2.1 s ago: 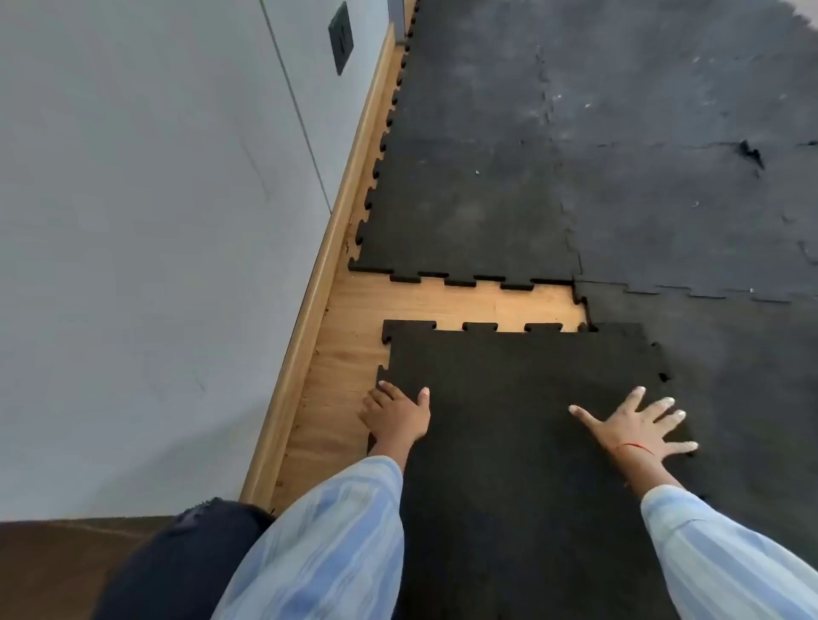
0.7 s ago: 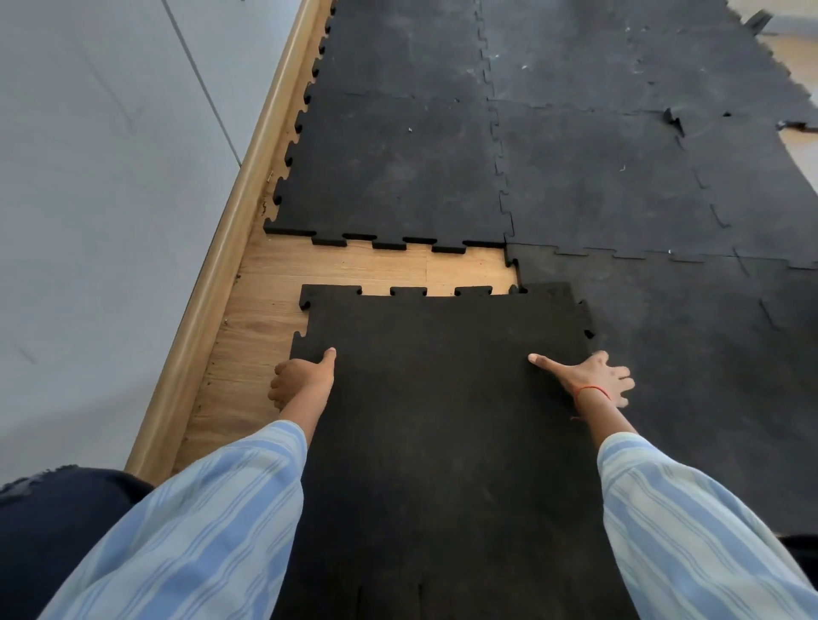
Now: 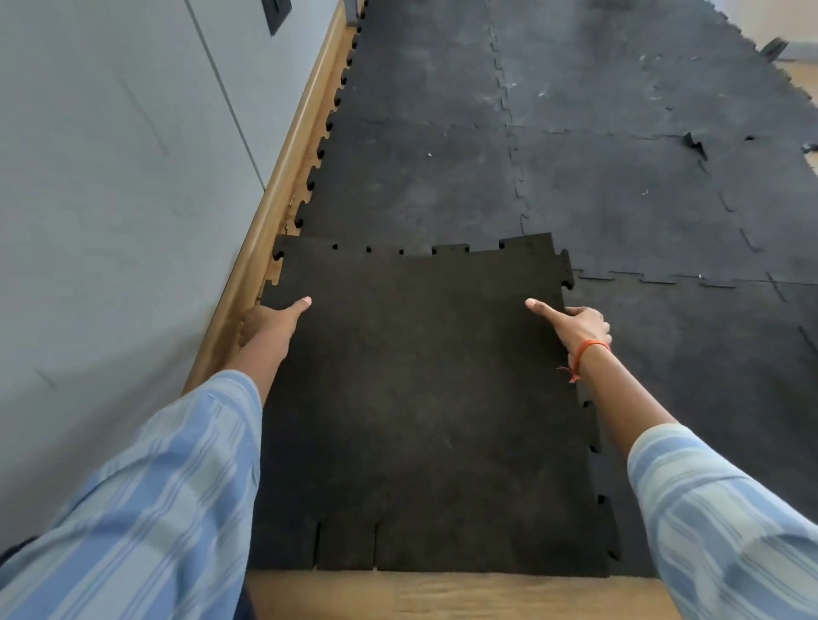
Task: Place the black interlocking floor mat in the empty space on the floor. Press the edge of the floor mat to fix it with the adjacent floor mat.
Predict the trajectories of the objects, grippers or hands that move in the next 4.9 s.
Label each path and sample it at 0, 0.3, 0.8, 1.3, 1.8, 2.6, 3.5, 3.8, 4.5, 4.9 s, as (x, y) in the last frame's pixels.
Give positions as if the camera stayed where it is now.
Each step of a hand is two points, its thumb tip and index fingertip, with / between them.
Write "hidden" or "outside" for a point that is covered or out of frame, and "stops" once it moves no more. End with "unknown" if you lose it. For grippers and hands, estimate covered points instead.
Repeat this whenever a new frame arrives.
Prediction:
black interlocking floor mat: (422, 390) (412, 388) (398, 386) (404, 385) (414, 376) (421, 361) (416, 358) (412, 356) stops
left hand: (308, 297)/(259, 313) (361, 366)/(304, 318) (359, 418)/(356, 373) (404, 394)/(370, 339) (390, 386)/(376, 338) (387, 302)/(355, 252) (388, 304)/(383, 256) stops
right hand: (529, 297)/(567, 310) (482, 375)/(530, 328) (459, 440)/(469, 359) (453, 389)/(467, 337) (465, 368)/(460, 298) (468, 303)/(488, 249) (431, 304)/(454, 251) (420, 303)/(438, 253) (406, 309)/(436, 253) (414, 313)/(435, 259)

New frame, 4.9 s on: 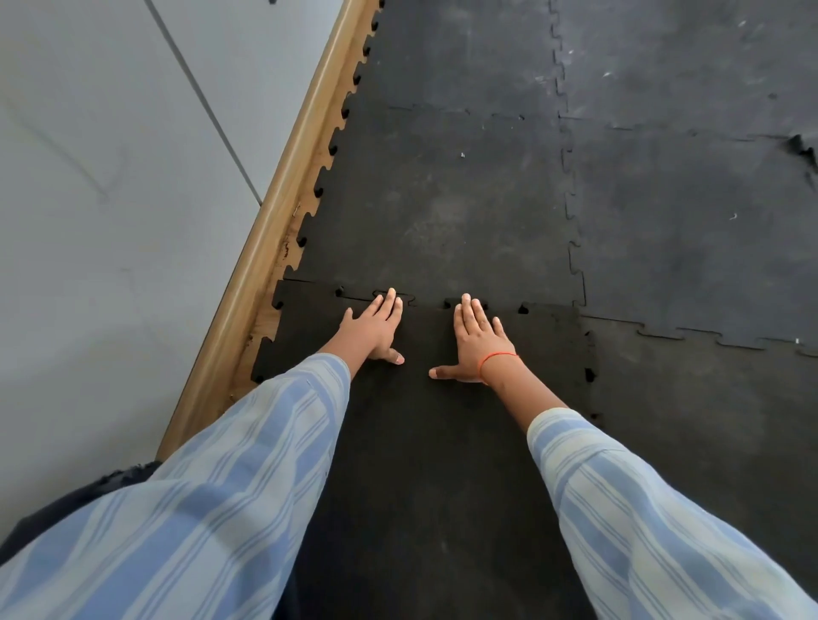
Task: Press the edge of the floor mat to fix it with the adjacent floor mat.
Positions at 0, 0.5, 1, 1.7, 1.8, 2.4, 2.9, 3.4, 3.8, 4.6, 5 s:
left hand: (401, 359)/(398, 297) (376, 363)/(335, 289) (384, 363)/(364, 287) (444, 338)/(450, 297) (441, 336)/(449, 296) (449, 335)/(449, 299) (455, 342)/(462, 303) (456, 346)/(466, 303) (478, 359)/(478, 313) stops
right hand: (430, 371)/(460, 301) (428, 372)/(460, 301) (429, 373)/(468, 299) (455, 375)/(484, 292) (453, 372)/(485, 290) (453, 369)/(487, 296) (455, 370)/(488, 295) (454, 370)/(498, 294) (501, 364)/(555, 298) (503, 362)/(563, 314) (519, 376)/(573, 335)

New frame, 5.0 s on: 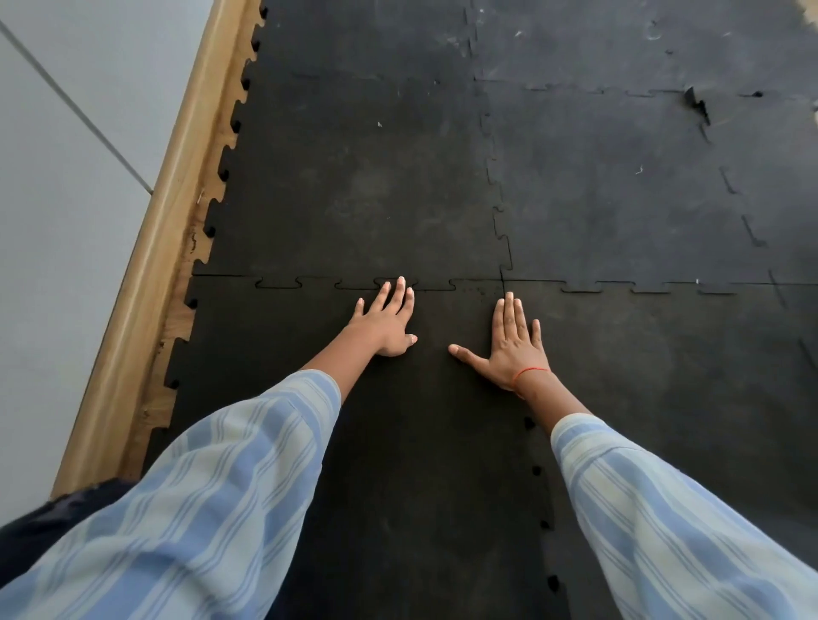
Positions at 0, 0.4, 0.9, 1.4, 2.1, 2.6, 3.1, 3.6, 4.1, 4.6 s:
left hand: (412, 337)/(409, 289) (453, 373)/(452, 322) (487, 398)/(498, 355) (486, 400)/(498, 357) (487, 400)/(500, 358) (486, 401)/(501, 356) (474, 371)/(486, 335) (475, 343)/(485, 310) (447, 324)/(439, 290) (395, 324)/(384, 285)
right hand: (452, 347)/(502, 299) (467, 387)/(509, 347) (496, 417)/(519, 382) (492, 463)/(527, 423) (504, 528)/(537, 495) (476, 524)/(518, 481) (487, 431)/(512, 395) (484, 381)/(504, 348) (475, 337)/(497, 308) (448, 315)/(467, 284)

